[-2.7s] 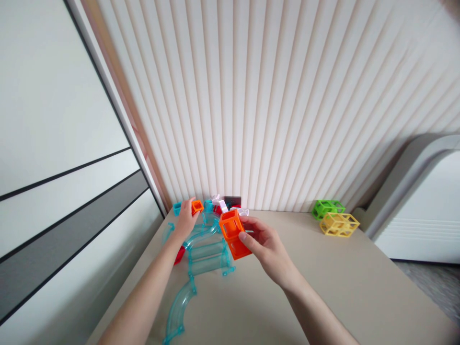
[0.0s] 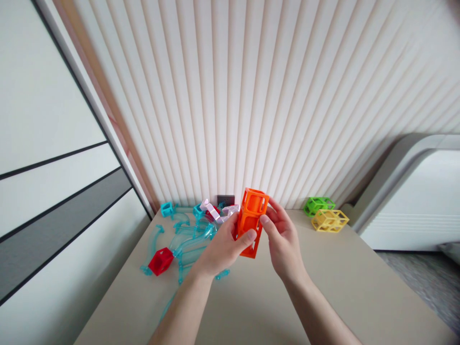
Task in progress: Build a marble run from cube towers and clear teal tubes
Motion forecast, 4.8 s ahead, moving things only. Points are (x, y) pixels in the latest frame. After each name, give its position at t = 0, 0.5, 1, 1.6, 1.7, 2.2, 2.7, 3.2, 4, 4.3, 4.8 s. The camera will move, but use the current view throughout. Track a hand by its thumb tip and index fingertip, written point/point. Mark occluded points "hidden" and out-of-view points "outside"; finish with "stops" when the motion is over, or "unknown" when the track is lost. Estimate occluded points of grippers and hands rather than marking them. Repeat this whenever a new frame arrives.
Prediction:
orange two-cube tower: (252, 212) (254, 216) (242, 219) (246, 219) (247, 220) (245, 220) (246, 222) (233, 211) (243, 220) (244, 223) (254, 212)
orange cube: (248, 246) (249, 253) (239, 253) (242, 255) (244, 256) (244, 258) (245, 262) (235, 248) (243, 256) (241, 260) (251, 246)
left hand: (257, 228)/(257, 219) (266, 238)/(259, 228) (232, 207)/(251, 215) (238, 211)/(250, 214) (232, 210)/(250, 214) (237, 209)/(249, 213) (238, 209)/(251, 212) (226, 200)/(244, 208) (240, 213)/(247, 207) (242, 215)/(248, 208) unknown
right hand: (264, 214)/(265, 196) (262, 217)/(259, 198) (253, 215)/(245, 204) (252, 218)/(246, 204) (253, 217)/(247, 203) (254, 219)/(244, 204) (256, 222)/(246, 204) (246, 230)/(242, 205) (254, 218)/(250, 205) (252, 220)/(250, 206) (264, 211)/(260, 199)

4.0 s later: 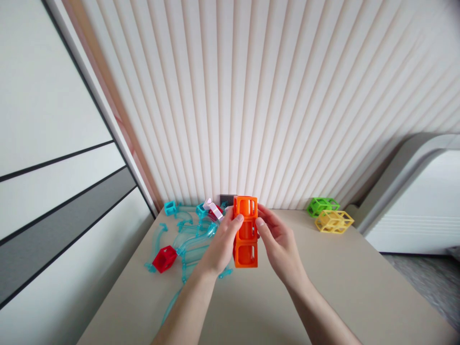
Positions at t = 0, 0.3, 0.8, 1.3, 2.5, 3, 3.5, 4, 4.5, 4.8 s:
orange two-cube tower: (246, 218) (247, 222) (257, 211) (247, 203) (298, 212) (306, 205) (304, 202) stops
orange cube: (246, 254) (244, 258) (254, 245) (249, 236) (297, 227) (303, 217) (300, 212) stops
right hand: (257, 217)/(253, 204) (255, 220)/(253, 205) (267, 211)/(263, 198) (252, 218)/(250, 205) (288, 226)/(292, 220) (297, 216)/(305, 212) (294, 212)/(302, 212) (293, 217)/(310, 210) (244, 263)/(237, 247) (228, 294)/(224, 277)

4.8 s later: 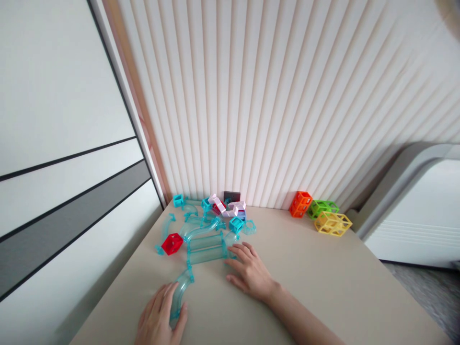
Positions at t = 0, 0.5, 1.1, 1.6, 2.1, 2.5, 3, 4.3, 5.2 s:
curved clear teal tube: (179, 292) (186, 288) (186, 282) (225, 284) (237, 261) (238, 260) (231, 262) (235, 260) (236, 258)
curved clear teal tube: (231, 240) (234, 243) (231, 240) (235, 245) (250, 240) (251, 231) (236, 249) (241, 248) (238, 254)
left hand: (182, 302)/(178, 284) (189, 299)/(188, 279) (180, 298)/(189, 276) (212, 293)/(230, 278) (233, 266)/(246, 258) (235, 263)/(234, 236) (229, 260)/(237, 241) (228, 269)/(229, 237) (226, 263)/(226, 248)
right hand: (227, 278)/(224, 263) (240, 259)/(235, 253) (217, 264)/(211, 251) (235, 254)/(231, 237) (248, 237)/(244, 231) (261, 235)/(249, 236) (236, 252)/(226, 246) (250, 264)/(254, 255) (248, 266)/(247, 254)

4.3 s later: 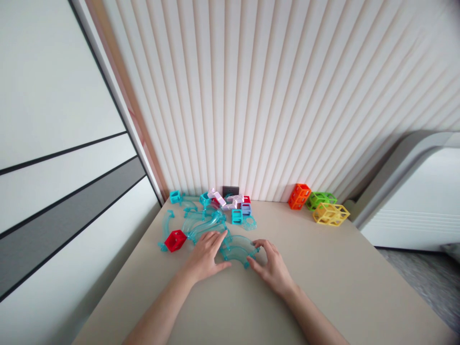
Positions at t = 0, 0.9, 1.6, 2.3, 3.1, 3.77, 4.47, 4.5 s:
curved clear teal tube: (241, 242) (238, 248) (237, 246) (240, 245) (242, 245) (242, 245) (234, 252) (234, 252)
left hand: (229, 263)/(229, 232) (227, 257)/(226, 243) (228, 256)/(227, 240) (231, 255)/(228, 239) (231, 255)/(229, 239) (230, 256)/(229, 239) (223, 261)/(223, 250) (224, 261)/(223, 251)
right hand: (250, 257)/(254, 248) (249, 259)/(247, 248) (247, 257)/(244, 243) (252, 255)/(252, 235) (253, 254)/(253, 234) (253, 255)/(252, 234) (224, 223)/(222, 214) (221, 219)/(217, 211)

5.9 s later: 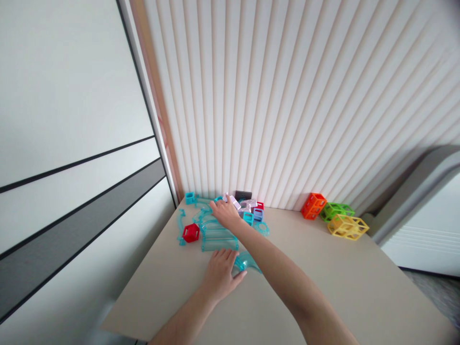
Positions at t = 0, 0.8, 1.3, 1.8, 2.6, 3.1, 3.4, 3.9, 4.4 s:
curved clear teal tube: (214, 216) (235, 208) (264, 245) (259, 248) (256, 252) stops
left hand: (242, 267)/(239, 256) (241, 267)/(239, 254) (241, 262)/(237, 247) (243, 262)/(239, 247) (243, 262)/(239, 249) (243, 262)/(238, 255) (244, 264)/(238, 245) stops
right hand: (213, 211)/(212, 206) (240, 211)/(242, 198) (273, 250)/(269, 242) (267, 253)/(262, 246) (261, 263)/(260, 250) (261, 257)/(258, 246) (264, 257)/(261, 248) (264, 258)/(259, 249) (262, 263)/(258, 248)

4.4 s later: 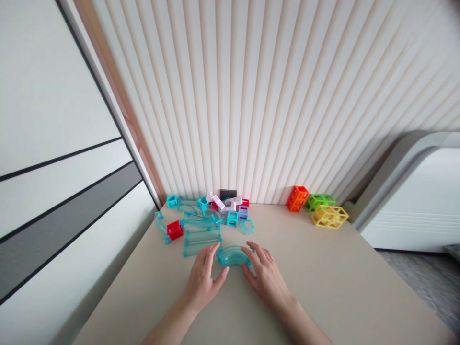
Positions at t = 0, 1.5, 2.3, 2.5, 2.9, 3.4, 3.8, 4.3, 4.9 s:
right hand: (245, 263)/(240, 248) (248, 264)/(250, 244) (247, 262)/(247, 245) (247, 263)/(248, 245) (246, 265)/(246, 256) (246, 267)/(245, 256) (246, 265)/(248, 248) (246, 269)/(260, 238) (246, 265)/(253, 240)

